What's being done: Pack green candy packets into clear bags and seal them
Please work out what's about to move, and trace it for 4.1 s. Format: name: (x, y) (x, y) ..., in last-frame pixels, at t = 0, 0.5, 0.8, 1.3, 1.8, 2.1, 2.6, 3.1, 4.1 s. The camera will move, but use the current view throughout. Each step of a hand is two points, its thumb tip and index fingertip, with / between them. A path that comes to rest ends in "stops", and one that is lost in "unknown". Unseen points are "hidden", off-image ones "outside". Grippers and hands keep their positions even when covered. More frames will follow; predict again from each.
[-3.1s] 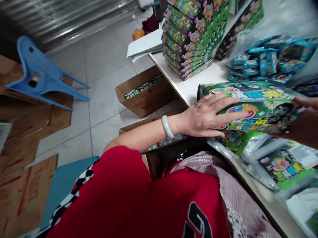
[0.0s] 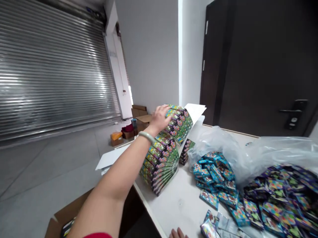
display box with white interior and lid: (175, 111) (186, 111) (189, 131) (202, 216) (194, 204) (210, 201) (218, 198) stops
left hand: (171, 116)/(171, 108) (189, 103)/(188, 102) unknown

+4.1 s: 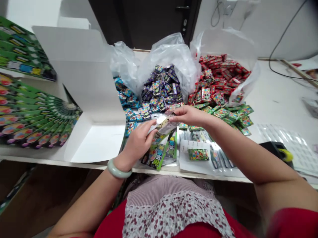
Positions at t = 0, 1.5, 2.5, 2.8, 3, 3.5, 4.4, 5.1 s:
green and black printed clear bag: (163, 124) (162, 151) (169, 156) (168, 158) (167, 160) (167, 161) (164, 164) (172, 161)
left hand: (157, 130)/(159, 120) (157, 129)/(158, 125) (162, 136)/(165, 131) (162, 141)/(164, 140) (162, 140)/(164, 142) (166, 145)/(166, 144) (163, 153)/(166, 151) (167, 149)/(168, 145)
right hand: (169, 121)/(172, 124) (169, 149)/(168, 142) (185, 134)/(183, 136) (183, 140)/(181, 142) (180, 142)/(180, 143) (179, 148)/(180, 148) (181, 151)/(179, 151) (182, 149)/(180, 149)

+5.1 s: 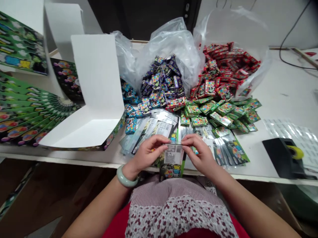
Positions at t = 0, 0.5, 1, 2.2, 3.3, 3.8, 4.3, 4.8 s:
green and black printed clear bag: (172, 161) (176, 154) (177, 156) (171, 157) (156, 133) (151, 134) stops
green candy packet: hidden hidden hidden hidden (228, 108) (182, 128) (172, 134) (170, 136)
left hand: (167, 147)/(169, 143) (168, 133)/(168, 132) (173, 141)/(171, 137) (174, 142)/(170, 142) (140, 132)/(136, 127) (178, 129)/(177, 129) (173, 133)/(175, 133) (173, 142)/(171, 128)
right hand: (184, 147)/(181, 147) (210, 136)/(208, 135) (211, 139)/(210, 141) (173, 137)/(177, 137) (222, 113)/(227, 104) (183, 139)/(181, 127) (171, 147)/(169, 122) (174, 146)/(169, 129)

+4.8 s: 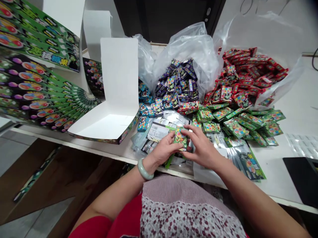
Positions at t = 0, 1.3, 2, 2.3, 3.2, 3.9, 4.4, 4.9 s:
green and black printed clear bag: (162, 134) (175, 139) (166, 135) (164, 133) (169, 136) (161, 134) (169, 134) (169, 134)
red candy packet: hidden (191, 105) (186, 106) (197, 101) hidden hidden (189, 133) (184, 131)
left hand: (184, 144)/(183, 131) (172, 152)/(175, 126) (164, 147)/(164, 123) (164, 144)/(162, 122) (169, 155)/(167, 130) (167, 155)/(160, 124) (169, 149)/(168, 121) (169, 150)/(167, 123)
right hand: (184, 148)/(181, 131) (189, 152)/(189, 129) (190, 107)/(193, 103) (202, 100)/(204, 99) unknown

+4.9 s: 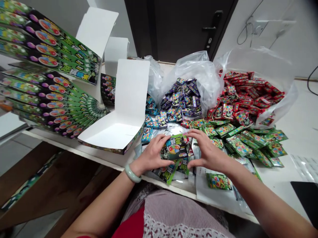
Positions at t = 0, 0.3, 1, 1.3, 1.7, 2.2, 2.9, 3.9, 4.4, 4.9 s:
green and black printed clear bag: (174, 148) (165, 149) (161, 145) (168, 147) (172, 147) (156, 148) (156, 144) (172, 153) (172, 152) (180, 174)
purple candy packet: hidden hidden (187, 120) (189, 133) (184, 143) hidden hidden hidden hidden hidden
blue candy packet: hidden hidden hidden hidden hidden hidden (175, 112) (189, 151) (185, 146) (189, 152)
left hand: (173, 164)/(173, 136) (166, 165)/(163, 137) (162, 157)/(158, 133) (167, 160)/(164, 134) (170, 162)/(167, 136) (158, 166)/(150, 135) (158, 157)/(151, 133) (169, 169)/(169, 140) (171, 166)/(168, 139) (176, 166)/(174, 150)
right hand: (186, 165)/(184, 138) (185, 130)/(183, 125) (190, 122)/(192, 111) (191, 138)/(195, 125) (185, 145)/(182, 137) (151, 107)/(152, 107) (177, 118)/(182, 105) (193, 162)/(183, 138) (186, 160)/(183, 138) (187, 157)/(182, 149)

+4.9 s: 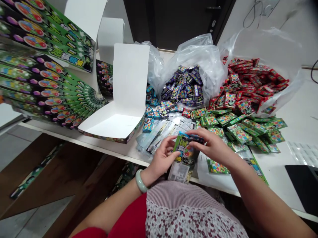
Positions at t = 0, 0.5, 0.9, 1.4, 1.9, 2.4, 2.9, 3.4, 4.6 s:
blue candy packet: (192, 138) (184, 142) (185, 142) (183, 142) (183, 146) (184, 146) (183, 146) (181, 144) (186, 141)
left hand: (179, 152)/(176, 137) (175, 156)/(173, 138) (176, 142)/(176, 141) (180, 140)/(178, 138) (181, 146)/(177, 146) (178, 149)/(180, 147) (178, 144)/(179, 147) (175, 148)/(175, 139) (178, 144)/(179, 142)
right hand: (190, 143)/(185, 135) (193, 148)/(196, 138) (194, 144)/(194, 143) (188, 144)/(189, 141) (187, 147)/(189, 149) (192, 151)/(189, 150) (192, 150)/(190, 149) (193, 149)/(191, 147) (220, 145)/(221, 148)

